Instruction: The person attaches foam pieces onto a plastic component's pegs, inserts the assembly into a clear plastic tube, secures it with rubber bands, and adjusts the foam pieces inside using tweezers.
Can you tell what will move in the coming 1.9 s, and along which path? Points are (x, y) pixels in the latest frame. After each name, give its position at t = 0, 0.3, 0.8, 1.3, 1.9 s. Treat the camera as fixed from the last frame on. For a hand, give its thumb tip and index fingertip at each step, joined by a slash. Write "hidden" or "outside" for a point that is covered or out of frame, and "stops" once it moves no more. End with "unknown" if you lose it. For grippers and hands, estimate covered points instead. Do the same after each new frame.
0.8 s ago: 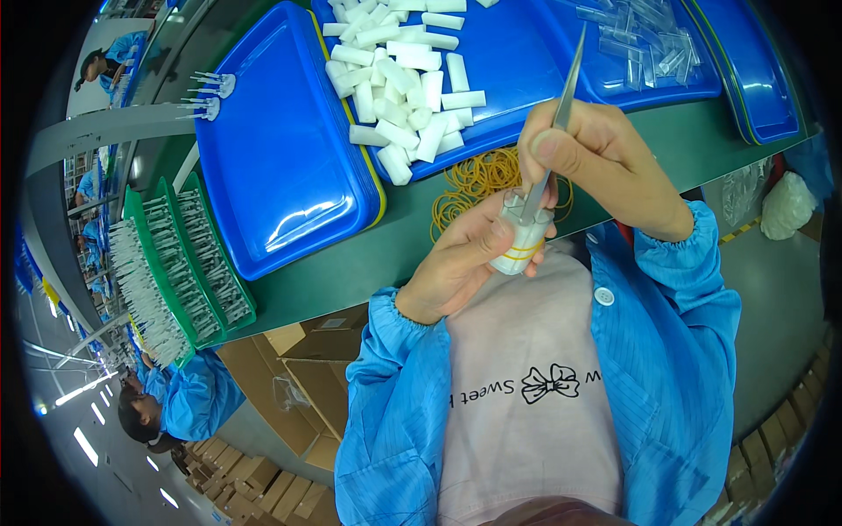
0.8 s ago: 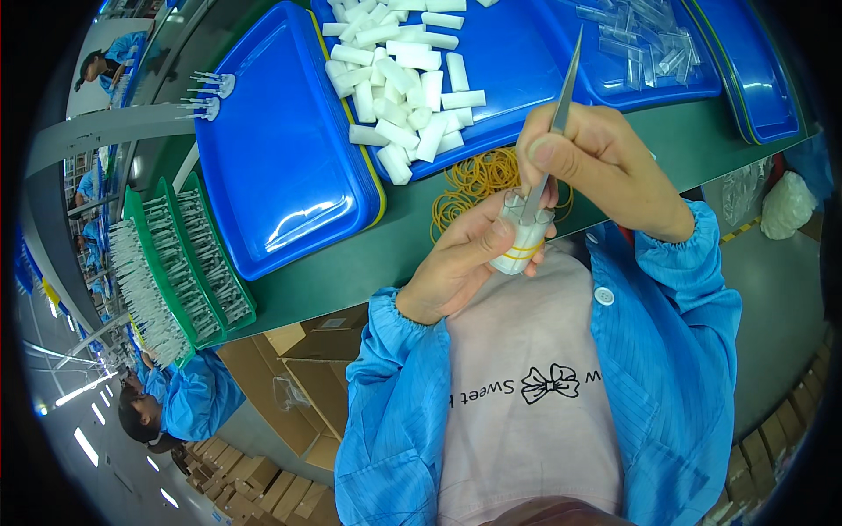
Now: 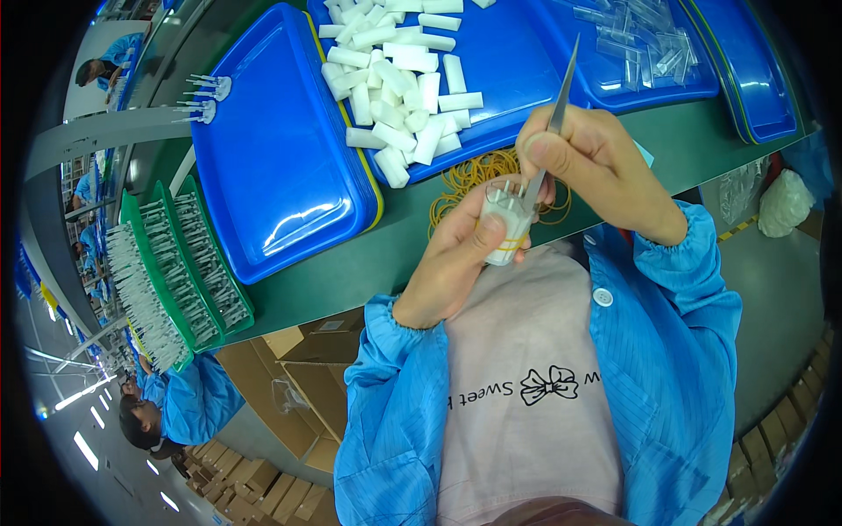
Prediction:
rubber-banded foam and clear tube assembly: (505, 225) (491, 216) (483, 216) (470, 226) (502, 237)
metal tweezers: (554, 126) (562, 128) (569, 127) (647, 133) (590, 125)
left hand: (498, 213)/(526, 184) (498, 218)/(503, 171) (490, 237)/(482, 174) (414, 203)/(490, 166) (465, 212)/(543, 188)
right hand: (535, 143)/(533, 175) (535, 146)/(529, 156) (542, 143)/(535, 179) (639, 144)/(589, 156) (575, 132)/(552, 166)

